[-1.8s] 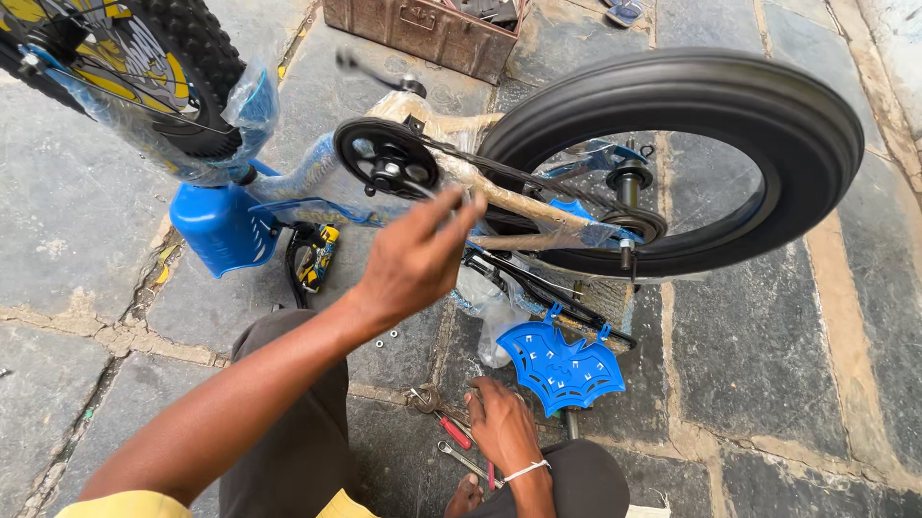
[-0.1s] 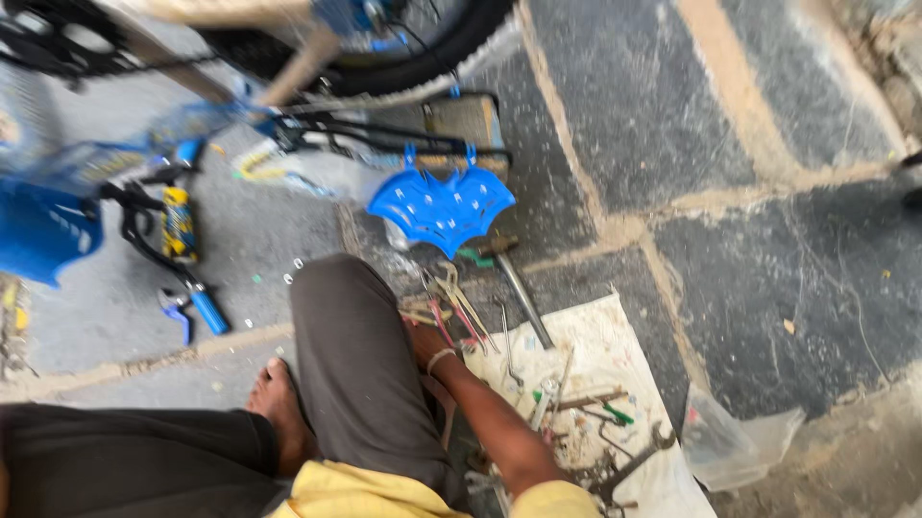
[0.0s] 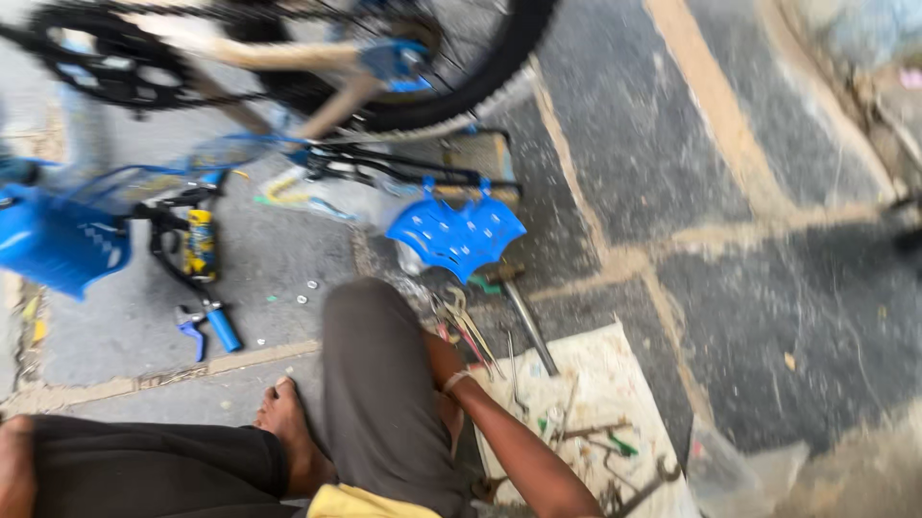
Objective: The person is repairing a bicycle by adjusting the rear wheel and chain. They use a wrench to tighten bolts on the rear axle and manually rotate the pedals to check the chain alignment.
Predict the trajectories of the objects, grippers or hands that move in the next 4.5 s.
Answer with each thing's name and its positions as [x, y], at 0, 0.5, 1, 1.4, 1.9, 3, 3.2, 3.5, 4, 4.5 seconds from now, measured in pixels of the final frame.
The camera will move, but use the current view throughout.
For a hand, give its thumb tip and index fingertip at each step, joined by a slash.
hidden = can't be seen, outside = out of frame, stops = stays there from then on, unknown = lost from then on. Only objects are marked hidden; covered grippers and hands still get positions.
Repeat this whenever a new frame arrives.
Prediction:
silver ring wrench: hidden hidden hidden hidden [514, 16] [447, 9] outside outside outside [429, 2]
left hand: [84, 420]/[92, 393] [188, 392]/[168, 379] [255, 321]/[262, 334] [369, 299]/[356, 294] [342, 192]/[334, 178] [247, 151]/[257, 132] [223, 145]/[234, 127] [252, 162]/[278, 151] [307, 140]/[304, 130] [317, 146]/[321, 138]
right hand: [421, 343]/[422, 325] [514, 331]/[521, 315] [460, 320]/[455, 314] [522, 234]/[510, 236] [515, 6]/[533, 18] [450, 3]/[476, 6] outside outside outside outside

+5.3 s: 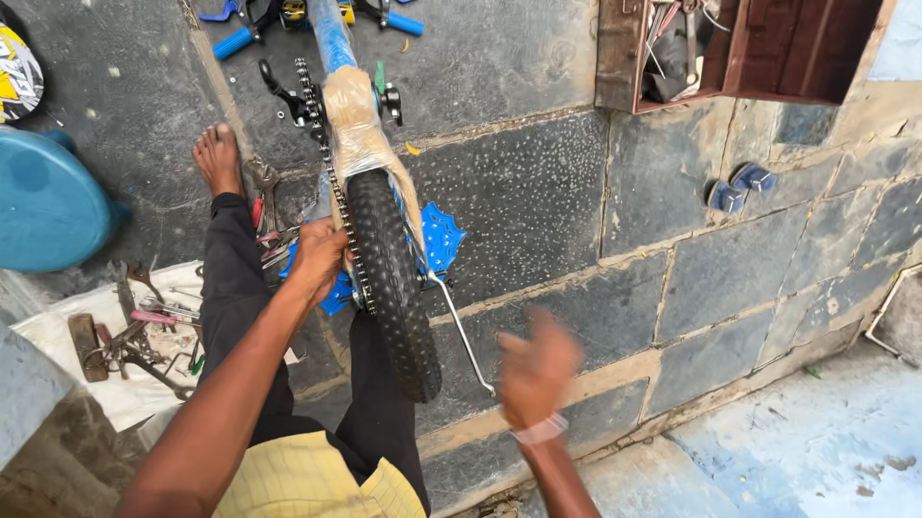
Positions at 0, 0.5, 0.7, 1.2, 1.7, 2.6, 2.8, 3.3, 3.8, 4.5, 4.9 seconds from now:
silver ring wrench: [462, 334] [446, 306] [487, 312] [460, 265] [449, 282] [434, 305] [443, 297] [459, 284] [449, 250] [472, 250] [449, 256]
right hand: [517, 339]/[526, 316] [442, 304]/[440, 320] [483, 316]/[477, 320] [478, 280]/[482, 279] [434, 241]/[434, 232] [428, 315]/[438, 315] [429, 290]/[435, 287] [457, 292]/[455, 296] [435, 265]/[438, 278] [453, 262]/[454, 260] [436, 271]/[437, 273]

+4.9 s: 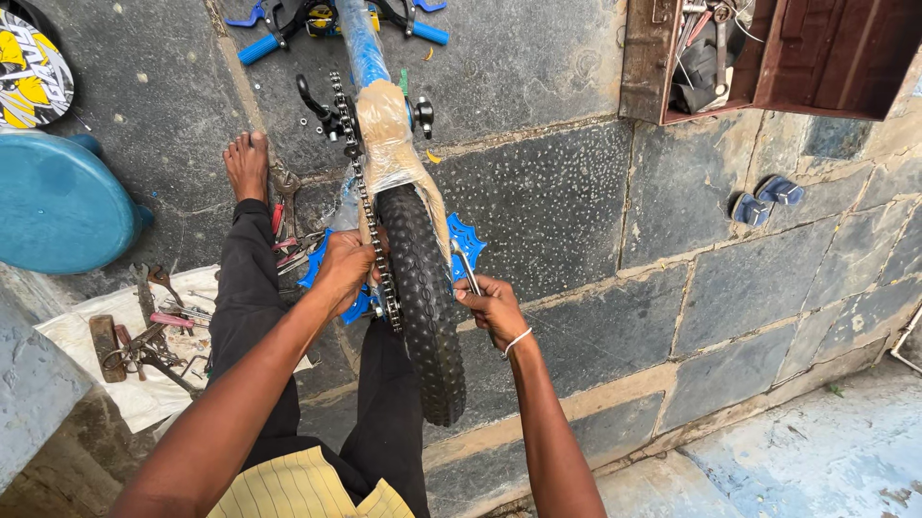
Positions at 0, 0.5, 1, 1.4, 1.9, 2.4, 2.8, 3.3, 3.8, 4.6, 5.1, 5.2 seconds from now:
silver ring wrench: [470, 275] [477, 263] [478, 324] [471, 320] [476, 331] [477, 360] [479, 314] [467, 312] stops
left hand: [383, 248]/[392, 245] [382, 247]/[390, 250] [376, 244]/[383, 243] [349, 204]/[372, 217] [346, 200]/[384, 227] [368, 209]/[384, 219] [367, 215]/[382, 217] [366, 217]/[380, 217] [340, 188]/[364, 203] [348, 190]/[382, 223] [348, 190]/[382, 217] [346, 190]/[382, 211]
right hand: [457, 291]/[457, 292] [465, 274]/[469, 281] [476, 339]/[472, 336] [463, 331]/[457, 331] [471, 338]/[471, 347] [472, 330]/[454, 327] [472, 331]/[469, 323] [464, 326]/[469, 312] [465, 332]/[471, 326] [466, 320]/[470, 313] stops

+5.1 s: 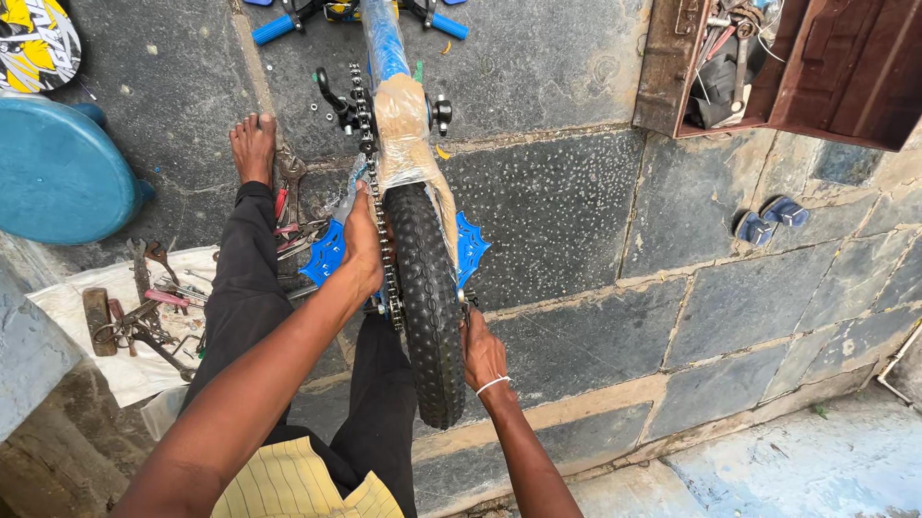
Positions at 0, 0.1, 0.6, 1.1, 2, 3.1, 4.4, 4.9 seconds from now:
silver ring wrench: [467, 314] [464, 310] [482, 304] [464, 307] [471, 310] hidden [508, 398] [479, 392]
bicycle rear wheel with black tyre: [425, 304] [425, 304] [425, 304] [425, 304] [425, 304] [404, 317] [417, 314] [417, 317]
left hand: [356, 180]/[388, 210] [354, 179]/[388, 204] [356, 181]/[393, 206] [354, 185]/[391, 195] [356, 178]/[391, 200] [325, 33]/[322, 4] [370, 203]/[314, 124] [372, 166]/[336, 122]
right hand: [464, 322]/[470, 308] [461, 319]/[467, 307] [478, 325]/[485, 314] [463, 311]/[467, 298] [464, 321]/[471, 314] [468, 345]/[478, 337] [494, 386]/[477, 381] [471, 381]/[462, 377]

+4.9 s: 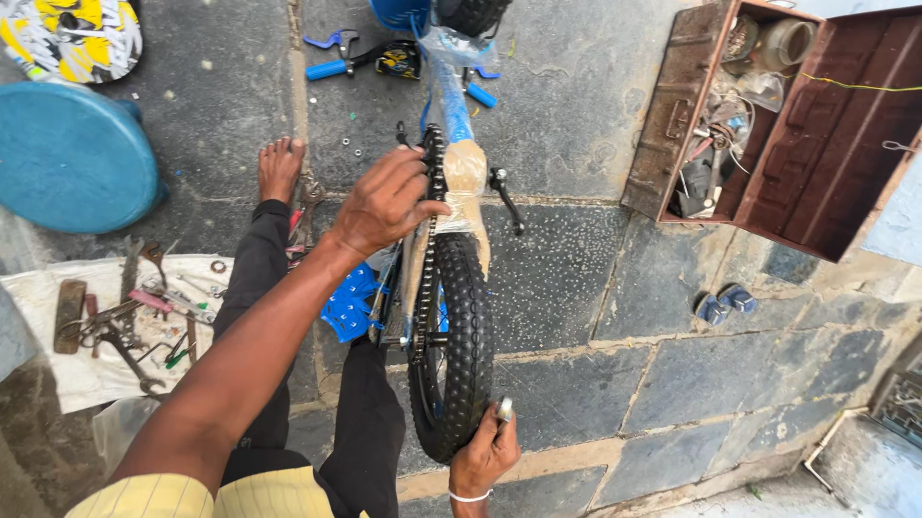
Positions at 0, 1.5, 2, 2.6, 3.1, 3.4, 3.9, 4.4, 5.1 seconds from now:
silver ring wrench: [503, 417] [472, 242] [482, 363] [482, 364] [483, 354] [475, 356] [482, 359] [489, 353] [500, 299]
bicycle rear wheel with black tyre: [451, 345] [429, 341] [429, 346] [440, 337] [443, 335] [439, 333] [448, 322] [454, 321] [448, 333]
black pedal crank with chainring: [429, 163] [430, 161] [416, 161] [433, 157] [438, 153] [423, 146] [426, 133] [441, 134] [446, 156]
left hand: [445, 215]/[421, 176] [402, 176]/[395, 169] [408, 234]/[397, 203] [427, 78]/[420, 92] [413, 193]/[405, 192] [409, 227]/[391, 167] outside/[425, 3] [423, 84]/[417, 93] [425, 110]/[429, 106]
right hand: [497, 407]/[487, 403] [474, 257]/[479, 268] [473, 375]/[480, 379] [478, 364]/[481, 365] [481, 363]/[478, 372] [478, 366]/[469, 375] [484, 369]/[477, 371] [492, 363]/[482, 373] [498, 310]/[499, 345]

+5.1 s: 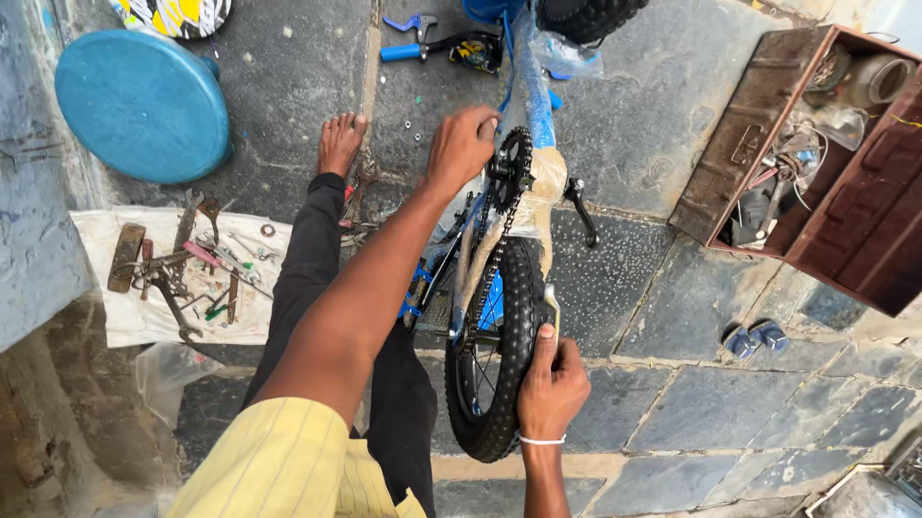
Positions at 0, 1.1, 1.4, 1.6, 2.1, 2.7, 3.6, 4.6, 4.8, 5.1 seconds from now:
silver ring wrench: [553, 319] [559, 379] [555, 374] [549, 366] [558, 363] [553, 346] [518, 400] [506, 415] [510, 406] hidden
bicycle rear wheel with black tyre: [497, 347] [519, 354] [521, 358] [519, 351] [527, 341] [520, 355] [474, 369] [477, 352] [477, 354] [487, 354]
black pedal crank with chainring: [509, 168] [532, 187] [500, 185] [504, 179] [533, 179] [494, 177] [485, 183] stops
left hand: [496, 122]/[499, 117] [523, 190]/[521, 164] [477, 145]/[480, 146] [465, 220]/[469, 241] [524, 137]/[525, 125] [445, 245]/[446, 234] [468, 280]/[450, 227] [463, 271]/[456, 270] [464, 271]/[457, 266] [450, 251]/[450, 258]
right hand: [551, 331]/[546, 365] [516, 383]/[554, 375] [514, 381]/[548, 381] [509, 375]/[543, 376] [516, 368]/[554, 360] [514, 357]/[546, 363] [511, 409]/[539, 401] [472, 407]/[519, 397] [476, 405]/[518, 397] [463, 466]/[484, 464]

